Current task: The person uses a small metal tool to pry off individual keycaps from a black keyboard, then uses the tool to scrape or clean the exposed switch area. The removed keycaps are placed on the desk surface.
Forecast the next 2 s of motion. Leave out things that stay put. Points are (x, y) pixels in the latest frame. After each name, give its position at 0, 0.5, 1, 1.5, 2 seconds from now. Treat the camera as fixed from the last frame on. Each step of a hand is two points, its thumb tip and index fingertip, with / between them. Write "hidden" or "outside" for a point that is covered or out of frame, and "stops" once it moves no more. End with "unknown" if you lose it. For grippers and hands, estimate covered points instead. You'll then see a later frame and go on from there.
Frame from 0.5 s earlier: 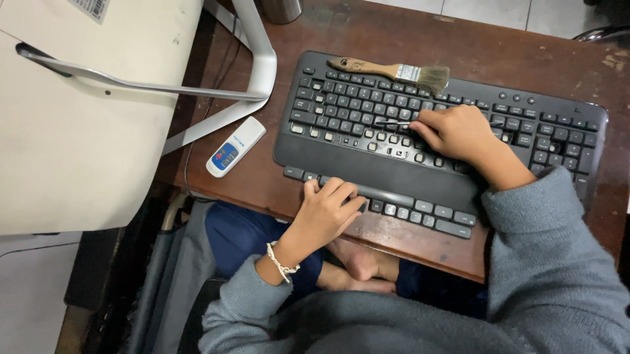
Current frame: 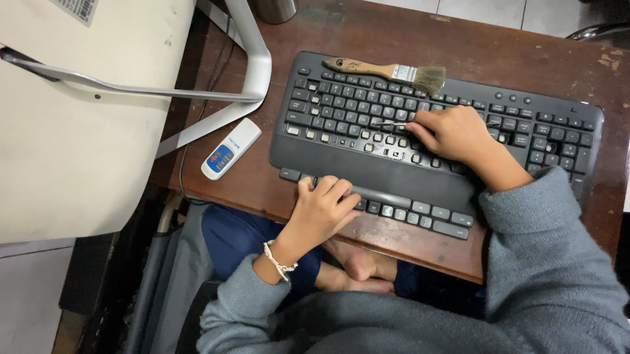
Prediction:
left hand: (357, 208)/(355, 199) (352, 194)/(347, 182) (356, 139)/(358, 127) (357, 130)/(356, 130) (361, 130)/(357, 129)
right hand: (412, 123)/(423, 127) (411, 124)/(417, 122) (405, 131)/(411, 130) (404, 130)/(401, 126) (401, 129)/(404, 128)

